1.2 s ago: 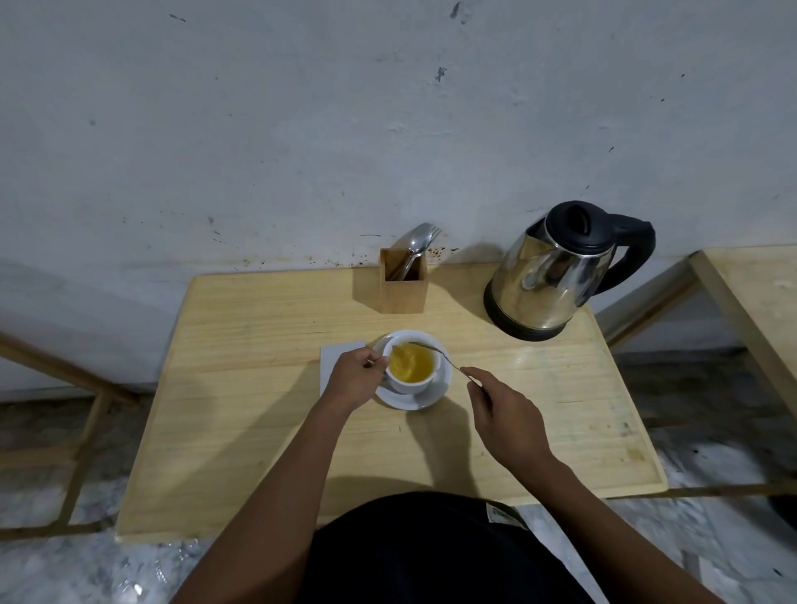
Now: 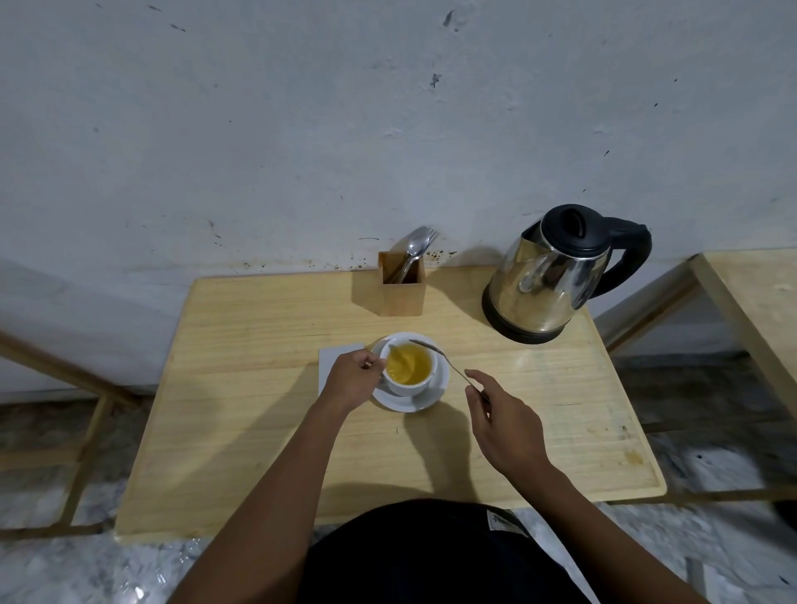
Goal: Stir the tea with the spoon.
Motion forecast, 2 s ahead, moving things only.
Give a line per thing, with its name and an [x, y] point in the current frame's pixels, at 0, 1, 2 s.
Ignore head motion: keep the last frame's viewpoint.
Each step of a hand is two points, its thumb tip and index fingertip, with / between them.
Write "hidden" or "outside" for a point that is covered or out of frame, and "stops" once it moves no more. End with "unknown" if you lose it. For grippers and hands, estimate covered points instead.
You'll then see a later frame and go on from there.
metal spoon: [458, 371] [471, 375] [473, 379]
right hand: [470, 388]/[463, 371] [480, 386]/[479, 390] [480, 365]/[475, 362]

